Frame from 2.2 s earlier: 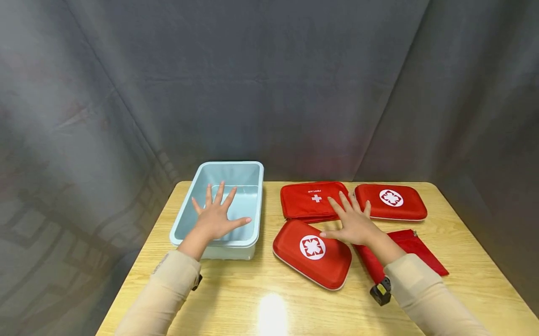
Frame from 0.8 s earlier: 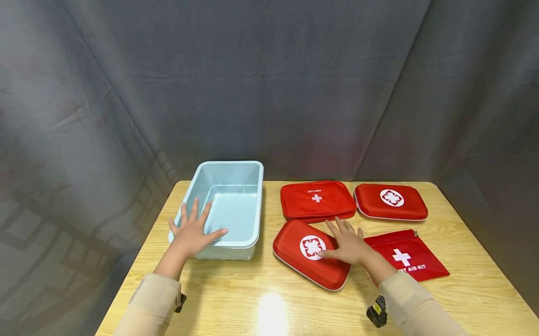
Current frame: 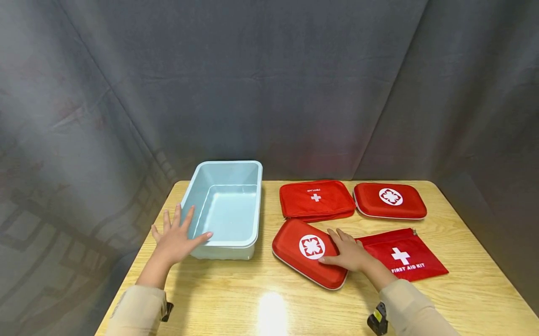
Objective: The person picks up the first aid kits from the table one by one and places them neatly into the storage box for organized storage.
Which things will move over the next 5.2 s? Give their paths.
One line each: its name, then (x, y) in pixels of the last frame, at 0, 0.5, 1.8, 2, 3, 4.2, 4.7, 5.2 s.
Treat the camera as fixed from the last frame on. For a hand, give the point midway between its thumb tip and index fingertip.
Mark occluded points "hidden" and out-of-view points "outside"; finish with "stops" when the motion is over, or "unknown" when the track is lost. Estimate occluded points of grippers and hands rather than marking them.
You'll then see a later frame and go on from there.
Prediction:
red hard-shell first aid case with round white emblem: (311, 251) (311, 251) (311, 252) (311, 251) (311, 253) (301, 253) (300, 255) (303, 245)
left hand: (201, 221) (194, 225) (189, 229) (190, 230) unknown
right hand: (328, 246) (332, 247) (342, 253) (342, 255) (340, 257) (332, 262) (330, 263) (333, 258)

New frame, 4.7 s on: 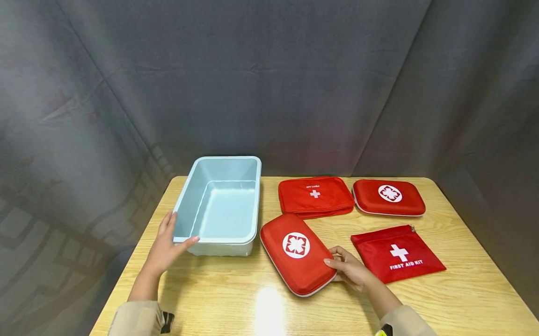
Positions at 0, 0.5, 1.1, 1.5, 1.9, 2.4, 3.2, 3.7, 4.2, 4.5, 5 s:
red hard-shell first aid case with round white emblem: (298, 252) (301, 243) (300, 232) (298, 227) (296, 223) (291, 216) (286, 212) (279, 208) (268, 203) (261, 200) (253, 196)
right hand: (329, 261) (331, 255) (330, 247) (328, 244) (326, 240) (320, 235) (316, 231) (308, 227) (296, 221) (290, 217) (280, 212)

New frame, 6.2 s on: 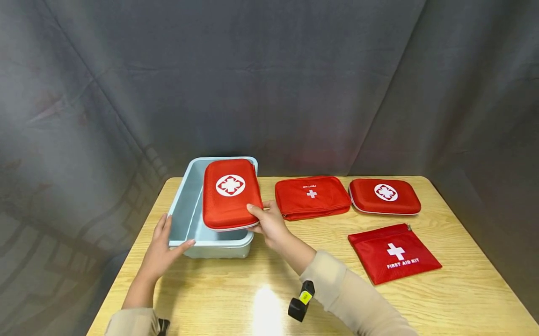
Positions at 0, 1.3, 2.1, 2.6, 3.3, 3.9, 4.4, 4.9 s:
red hard-shell first aid case with round white emblem: (232, 193) (218, 192) (213, 194) (211, 199) (211, 203) (214, 203) (216, 206) (217, 209)
right hand: (254, 206) (236, 204) (228, 204) (225, 207) (224, 209) (227, 207) (229, 210) (229, 212)

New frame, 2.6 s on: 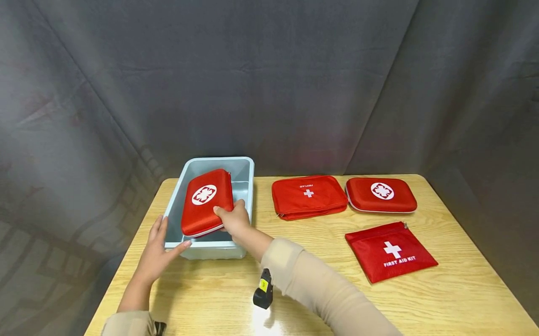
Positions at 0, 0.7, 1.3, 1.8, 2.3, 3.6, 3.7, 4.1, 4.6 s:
red hard-shell first aid case with round white emblem: (207, 201) (208, 204) (211, 204) (213, 207) (214, 210) (211, 214) stops
right hand: (222, 208) (221, 210) (224, 209) (226, 211) (226, 213) (220, 228) stops

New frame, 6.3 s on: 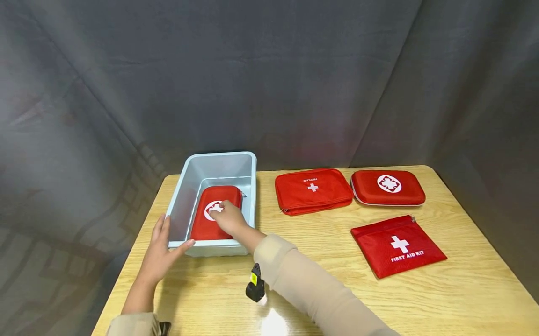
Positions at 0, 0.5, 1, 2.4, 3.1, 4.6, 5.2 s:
right hand: (215, 210) (218, 204) (235, 201) (298, 211) (312, 211) (320, 206) (322, 204)

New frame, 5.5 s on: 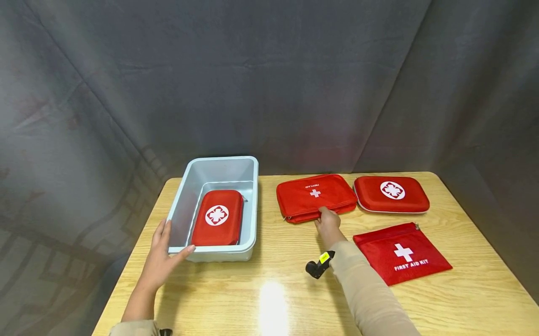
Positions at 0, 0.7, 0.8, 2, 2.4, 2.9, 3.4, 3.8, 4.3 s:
red soft zippered first aid pouch with small white cross: (316, 196) (317, 196) (318, 196) (313, 194) (313, 189) (309, 178) (294, 175) (276, 178) (259, 181)
right hand: (325, 210) (329, 212) (330, 211) (332, 209) (333, 203) (332, 195) (321, 193) (304, 193) (287, 195)

